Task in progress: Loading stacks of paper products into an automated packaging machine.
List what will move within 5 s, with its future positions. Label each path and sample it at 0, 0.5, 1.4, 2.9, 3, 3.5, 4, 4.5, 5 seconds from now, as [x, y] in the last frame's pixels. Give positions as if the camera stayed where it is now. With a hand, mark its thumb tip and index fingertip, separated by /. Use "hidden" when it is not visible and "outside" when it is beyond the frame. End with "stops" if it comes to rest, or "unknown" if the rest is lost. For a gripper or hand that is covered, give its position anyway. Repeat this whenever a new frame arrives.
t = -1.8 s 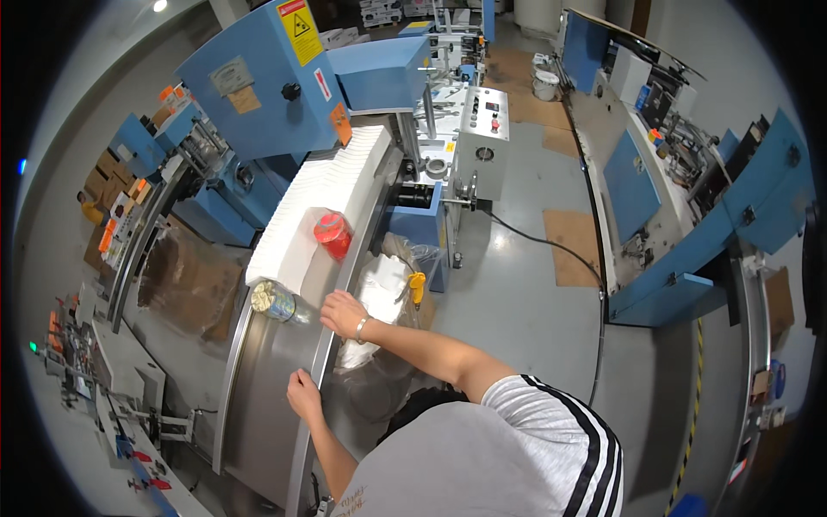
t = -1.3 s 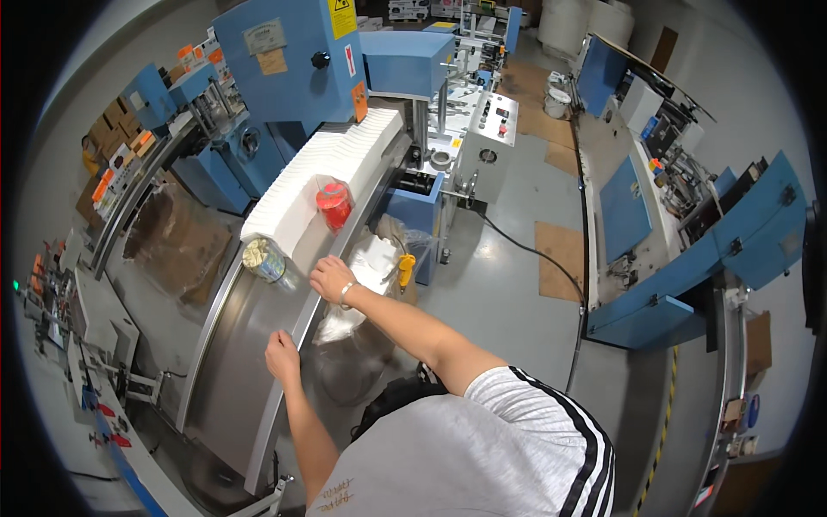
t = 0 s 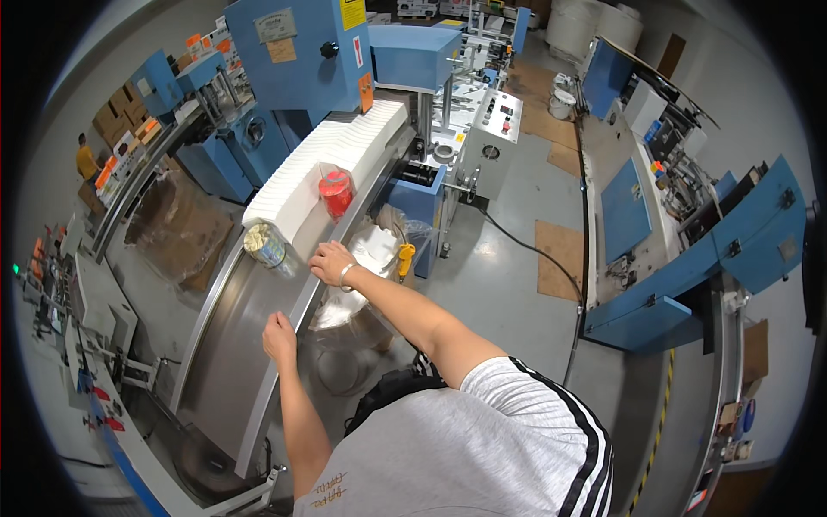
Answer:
right hand: [313, 272]/[312, 268] [313, 271]/[313, 269] [313, 272]/[313, 269] [313, 275]/[312, 272] [314, 273]/[312, 268] [325, 278]/[315, 276] [337, 279]/[324, 274] [290, 255]/[281, 248] [266, 242]/[257, 239]

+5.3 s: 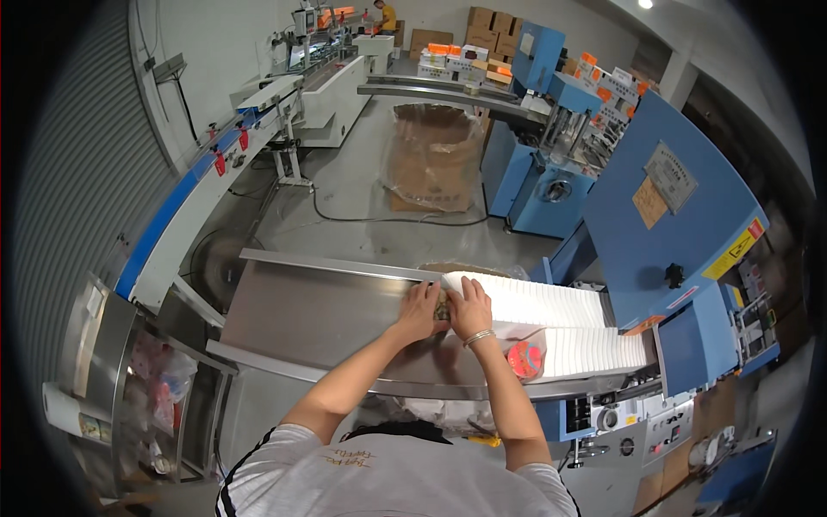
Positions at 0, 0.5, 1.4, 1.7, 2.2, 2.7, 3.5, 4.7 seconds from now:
clear jar with pale yellow contents: [441, 309] [427, 321] [409, 359] stops
left hand: [447, 324]/[435, 282] [424, 341]/[431, 296] [427, 292]/[427, 294] [444, 283]/[443, 286] [451, 284]/[433, 284] [451, 283]/[431, 283] [442, 275]/[428, 278] [437, 282]/[435, 284]
right hand: [449, 304]/[449, 292] [449, 307]/[454, 289] [443, 320]/[450, 287] [442, 330]/[450, 297] [474, 368]/[481, 349] [460, 383]/[463, 368] [473, 381]/[477, 365] [592, 295]/[596, 296]

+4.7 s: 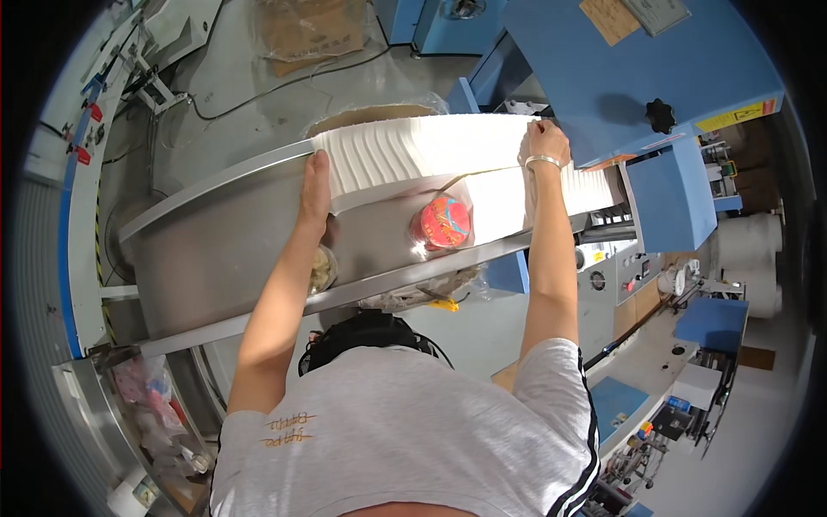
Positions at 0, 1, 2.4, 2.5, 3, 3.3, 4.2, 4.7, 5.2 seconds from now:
clear jar with pale yellow contents: [320, 269] [320, 269] [320, 269] [320, 269] [320, 269] [320, 269] [302, 261] [468, 138] [485, 142]
long row of white folded tissues: [426, 149] [425, 150] [390, 154] [380, 159] [228, 236] [238, 230] [298, 200] [303, 203] [280, 209]
left hand: [319, 151]/[324, 150] [321, 150]/[324, 150] [342, 157]/[311, 156] [335, 158]/[305, 158] [181, 224]/[180, 218] [198, 219]/[191, 205] [222, 205]/[212, 187] [216, 214]/[207, 196] [222, 209]/[213, 193]
right hand: [534, 121]/[539, 122] [535, 124]/[535, 124] [480, 121]/[501, 130] [473, 121]/[495, 130] [315, 167]/[358, 168] [333, 172]/[374, 162] [297, 277]/[311, 226] [457, 141]/[486, 114] [398, 174]/[425, 187]

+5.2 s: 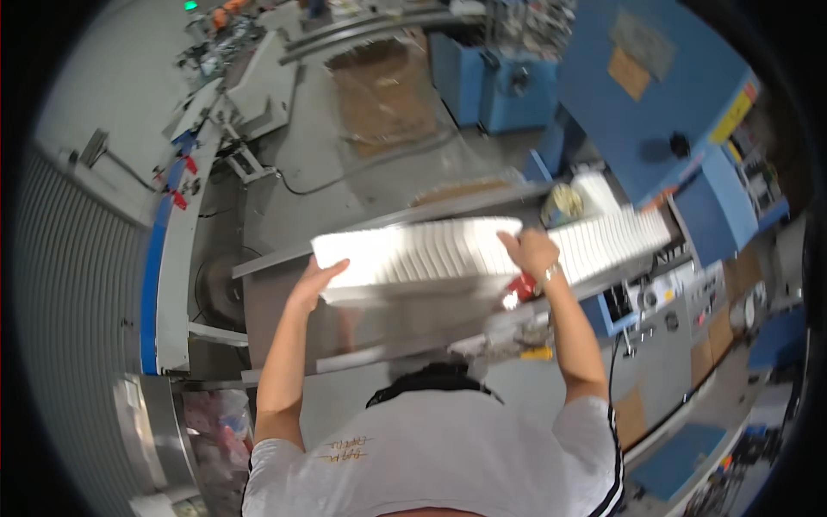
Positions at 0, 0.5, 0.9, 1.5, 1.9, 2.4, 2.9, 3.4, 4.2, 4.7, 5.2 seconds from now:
long row of white folded tissues: [417, 256] [380, 270] [367, 291] [364, 293] [271, 288] [183, 406] [193, 444] [197, 441] [202, 454] [200, 464] [200, 464]
can with orange patterned top: [191, 512] [191, 512] [191, 512] [191, 512] [191, 512] [191, 512] outside [189, 509] [170, 497] stops
small white tissue stack: hidden hidden hidden hidden hidden hidden hidden hidden [85, 377] [97, 366] [80, 319]
left hand: [347, 262]/[332, 251] [314, 282]/[306, 268] [277, 307]/[271, 303] [294, 316]/[296, 305] [225, 340]/[218, 319] [168, 459]/[172, 458] [179, 506]/outside [177, 503]/[184, 508] [160, 394]/[149, 391] [161, 398]/[152, 397] [162, 400]/[153, 396]
right hand: [499, 235]/[520, 246] [429, 273]/[454, 271] [447, 259]/[441, 266] [392, 310]/[404, 282] [304, 291]/[309, 251] [157, 401]/[156, 392] [154, 417]/[155, 408] [150, 401]/[152, 395] [160, 382]/[152, 384] [154, 360]/[156, 360] [153, 351]/[144, 349]

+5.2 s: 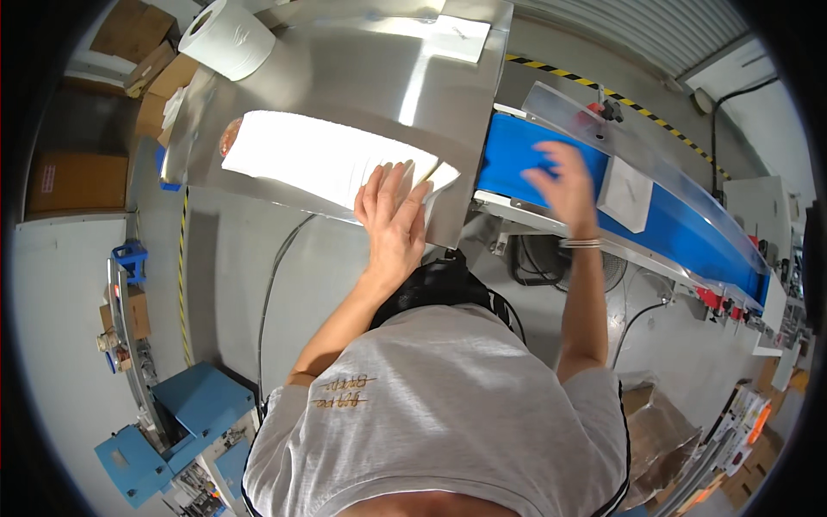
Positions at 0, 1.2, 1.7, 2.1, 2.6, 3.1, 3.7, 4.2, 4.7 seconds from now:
small white tissue stack: [442, 177] [712, 251] [712, 251] [712, 251] [712, 251] hidden hidden hidden hidden
small white tissue stack: hidden [470, 179] [713, 247] [713, 247] [713, 247] [713, 247] hidden hidden hidden
small white tissue stack: hidden hidden [316, 172] [527, 158] [716, 241] [716, 241] [716, 241] [716, 241] hidden
small white tissue stack: hidden hidden hidden hidden [416, 176] [578, 169] [670, 217] stops
small white tissue stack: hidden hidden hidden hidden hidden hidden [522, 161] [747, 267] [747, 267]
small white tissue stack: hidden hidden hidden hidden hidden hidden hidden [359, 165] [711, 238]
left hand: [416, 208]/[428, 185] [400, 198]/[397, 172] [396, 202]/[406, 184] [382, 189]/[381, 165] [390, 198]/[394, 181] [376, 193]/[379, 170] [366, 189]/[365, 166] [374, 192]/[368, 168] [360, 190]/[365, 171]
right hand: [533, 176]/[543, 152] [510, 162]/[509, 160] [467, 187]/[466, 149] [555, 150]/[564, 157] [431, 187]/[425, 155] [564, 155]/[586, 146] [543, 151]/[550, 152] [411, 178]/[407, 148] [501, 156]/[515, 129]

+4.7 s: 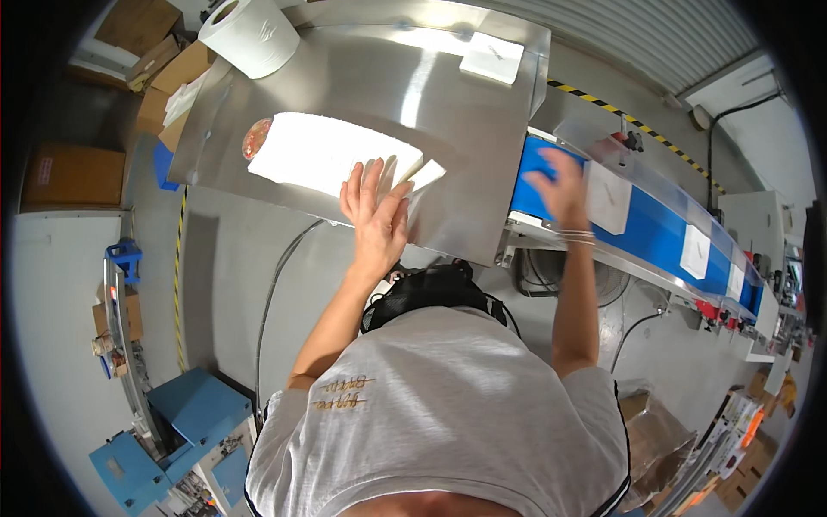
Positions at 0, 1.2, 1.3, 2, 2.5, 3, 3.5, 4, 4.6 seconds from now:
small white tissue stack: [426, 174] [660, 219] [660, 219] [660, 219] [660, 219] [660, 219] hidden hidden hidden
small white tissue stack: hidden [470, 173] [542, 172] [684, 211] [684, 211] [684, 211] [684, 211] hidden hidden
small white tissue stack: hidden hidden hidden [419, 160] [697, 236] stops
small white tissue stack: hidden hidden hidden hidden [375, 156] [536, 171] [633, 207] stops
small white tissue stack: hidden hidden hidden hidden hidden hidden [386, 166] [582, 189] [667, 231]
small white tissue stack: hidden hidden hidden hidden hidden hidden hidden [370, 152] [538, 175]
left hand: [399, 204]/[407, 186] [377, 194]/[371, 169] [376, 194]/[377, 170] [371, 188]/[367, 166] [365, 190]/[373, 173] [356, 184]/[358, 164] [363, 182]/[360, 160] [349, 181]/[354, 160] [340, 174]/[342, 154]
right hand: [531, 176]/[545, 151] [498, 166]/[502, 163] [557, 173]/[573, 165] [461, 170]/[464, 160] [471, 179]/[477, 151] [556, 169]/[564, 173] [404, 175]/[403, 147] [556, 166]/[579, 158] [542, 177]/[554, 166]

